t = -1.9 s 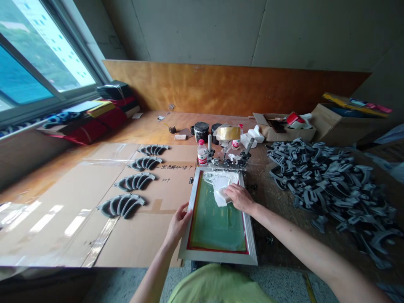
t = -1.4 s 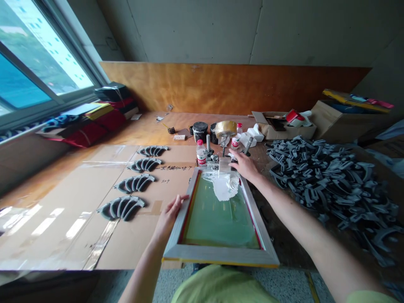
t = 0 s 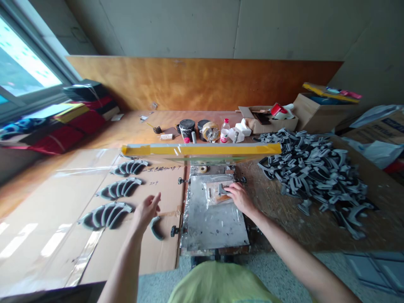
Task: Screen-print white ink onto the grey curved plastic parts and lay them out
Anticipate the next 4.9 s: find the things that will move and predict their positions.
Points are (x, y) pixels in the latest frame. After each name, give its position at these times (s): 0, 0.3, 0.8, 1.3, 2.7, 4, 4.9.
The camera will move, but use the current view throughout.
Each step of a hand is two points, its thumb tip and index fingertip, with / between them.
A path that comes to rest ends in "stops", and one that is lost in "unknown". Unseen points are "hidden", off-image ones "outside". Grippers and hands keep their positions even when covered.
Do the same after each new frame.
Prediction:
aluminium screen-printing frame with green mesh: (205, 153) (208, 154) (211, 210) (210, 209) (214, 155) (199, 153) (210, 210)
small squeegee: (211, 164) (211, 164) (211, 164) (214, 190) hidden hidden (211, 160)
grey curved plastic part: (224, 189) (216, 193) hidden hidden (220, 192) hidden hidden
left hand: (162, 196)/(159, 204) (159, 158)/(169, 168) (179, 206)/(178, 199) (181, 208)/(180, 203) (160, 158)/(171, 163) unknown
right hand: (230, 194)/(225, 190) (221, 197)/(215, 194) (222, 170)/(218, 158) (223, 191)/(219, 193) (231, 183)/(232, 179) (240, 184)/(241, 186) unknown

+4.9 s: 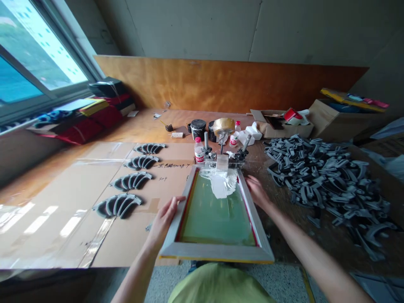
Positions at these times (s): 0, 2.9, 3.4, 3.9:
aluminium screen-printing frame with green mesh: (217, 210) (189, 156) (189, 156) (217, 194)
grey curved plastic part: hidden (144, 231) (155, 233) (155, 233)
grey curved plastic part: hidden (304, 190) (226, 194) hidden
left hand: (177, 200)/(182, 196) (146, 232)/(151, 242) (165, 179)/(169, 182) (171, 183)/(181, 185)

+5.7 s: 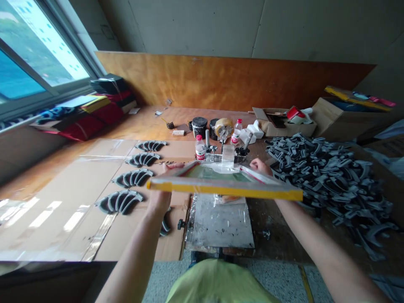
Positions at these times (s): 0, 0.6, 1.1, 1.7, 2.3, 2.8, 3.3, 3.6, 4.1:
aluminium screen-printing frame with green mesh: (222, 179) (221, 151) (221, 151) (221, 151) (216, 210) (214, 207) (215, 209) (215, 209) (225, 173)
small squeegee: (229, 154) (229, 154) (229, 154) (229, 154) (229, 154) (223, 185) (223, 191) (222, 179) (226, 153)
grey curved plastic part: hidden (190, 211) hidden hidden (136, 235) (136, 235) (136, 235) (136, 235) hidden
grey curved plastic part: hidden hidden (313, 196) (224, 192) hidden hidden hidden hidden (229, 192)
right hand: (247, 165)/(247, 162) (229, 208)/(226, 204) (307, 199)/(303, 196) (226, 195)/(223, 195) (229, 176)/(225, 164) (230, 187)/(226, 189) (231, 191)/(226, 193) (227, 185)/(222, 181) (245, 173)/(245, 173)

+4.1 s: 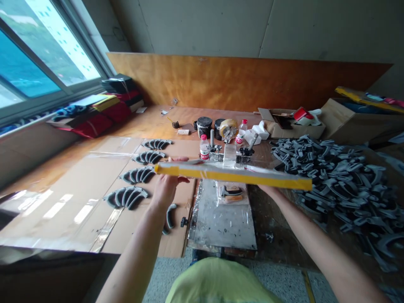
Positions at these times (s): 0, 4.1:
aluminium screen-printing frame with green mesh: (229, 173) (260, 154)
grey curved plastic part: (170, 216) (125, 221)
grey curved plastic part: (165, 229) (114, 220)
grey curved plastic part: (232, 192) (129, 225)
left hand: (174, 161)/(184, 166) (121, 232)/(114, 228)

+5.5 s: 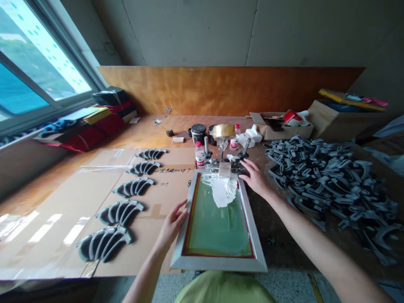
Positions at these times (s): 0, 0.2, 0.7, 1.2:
small squeegee: (225, 170) (224, 174) (223, 193) (223, 194)
right hand: (243, 175)/(240, 164) (226, 179)/(223, 170) (232, 193)/(227, 195) (231, 194)/(226, 197)

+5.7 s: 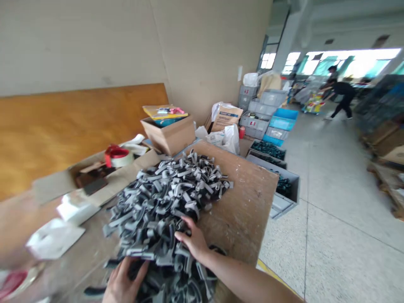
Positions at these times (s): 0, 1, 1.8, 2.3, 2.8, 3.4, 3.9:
grey curved plastic part: hidden hidden (189, 279) outside hidden hidden hidden
heap of grey curved plastic parts: (165, 215) (171, 220) (174, 222) stops
left hand: (143, 266)/(139, 263) outside unknown
right hand: (174, 239)/(179, 220) (173, 296)/(186, 259) (185, 286)/(189, 271) outside unknown

